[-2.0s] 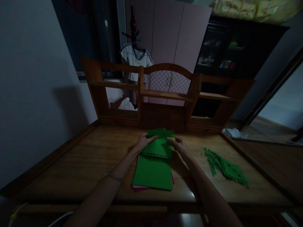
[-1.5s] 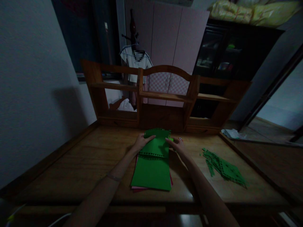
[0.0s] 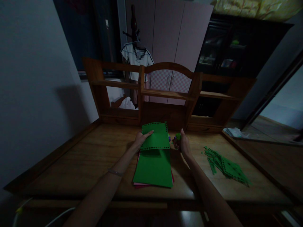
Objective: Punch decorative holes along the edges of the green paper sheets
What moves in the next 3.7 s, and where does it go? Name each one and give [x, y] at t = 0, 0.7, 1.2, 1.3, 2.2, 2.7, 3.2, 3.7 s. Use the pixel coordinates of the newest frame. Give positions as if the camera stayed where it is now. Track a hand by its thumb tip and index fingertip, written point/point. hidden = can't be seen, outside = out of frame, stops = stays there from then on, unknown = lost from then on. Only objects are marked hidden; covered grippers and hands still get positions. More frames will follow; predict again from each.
green paper sheet with punched edges: [156, 136] [156, 136] [155, 136] [155, 136] [155, 135] [154, 134] [152, 132] [151, 130]
right hand: [183, 131]/[176, 141] [175, 135]/[174, 140] [173, 136]/[171, 141] [173, 136]/[171, 141] [178, 131]/[173, 135] [179, 130]/[174, 139] [181, 130]/[176, 137] [177, 133]/[178, 132]

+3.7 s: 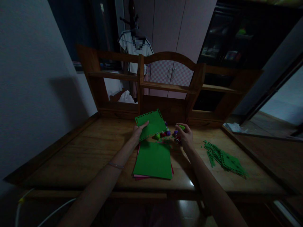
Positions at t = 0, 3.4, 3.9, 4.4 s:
green craft punch: [182, 128] [174, 142] stops

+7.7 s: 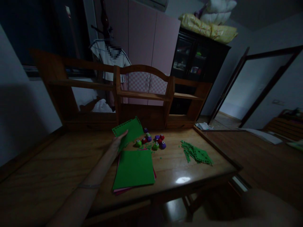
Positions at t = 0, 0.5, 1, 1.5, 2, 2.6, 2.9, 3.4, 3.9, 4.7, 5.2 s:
green paper sheet with punched edges: [128, 132] [128, 132] [132, 133] [138, 140] [139, 138] [143, 125] [138, 129] [134, 126] [131, 124] [125, 123] [125, 124]
left hand: [129, 132]/[129, 132] [129, 132]/[128, 132] [130, 132]/[130, 132] [135, 135]/[135, 134] unknown

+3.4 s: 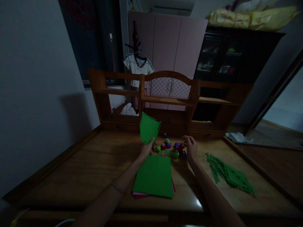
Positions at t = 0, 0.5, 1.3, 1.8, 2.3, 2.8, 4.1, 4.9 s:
green paper sheet with punched edges: [155, 131] [152, 128] [147, 127] [146, 127] [146, 128] [147, 127] stops
right hand: [187, 138]/[184, 138] [186, 137]/[183, 139] [191, 137]/[186, 139] [192, 137]/[187, 139] [185, 137]/[182, 139] [168, 148]/[166, 141] [170, 147]/[168, 144] [169, 145]/[170, 146]

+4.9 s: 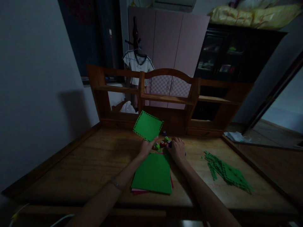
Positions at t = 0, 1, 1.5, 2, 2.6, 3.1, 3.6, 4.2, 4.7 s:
green paper sheet with punched edges: [148, 126] [149, 126] [150, 125] [152, 126] stops
purple craft punch: [170, 144] [169, 135] [170, 135] [167, 137] stops
right hand: [168, 143]/[169, 144] [171, 138]/[171, 134] [171, 138]/[171, 134] [168, 141]/[168, 134] [168, 139]/[167, 136] stops

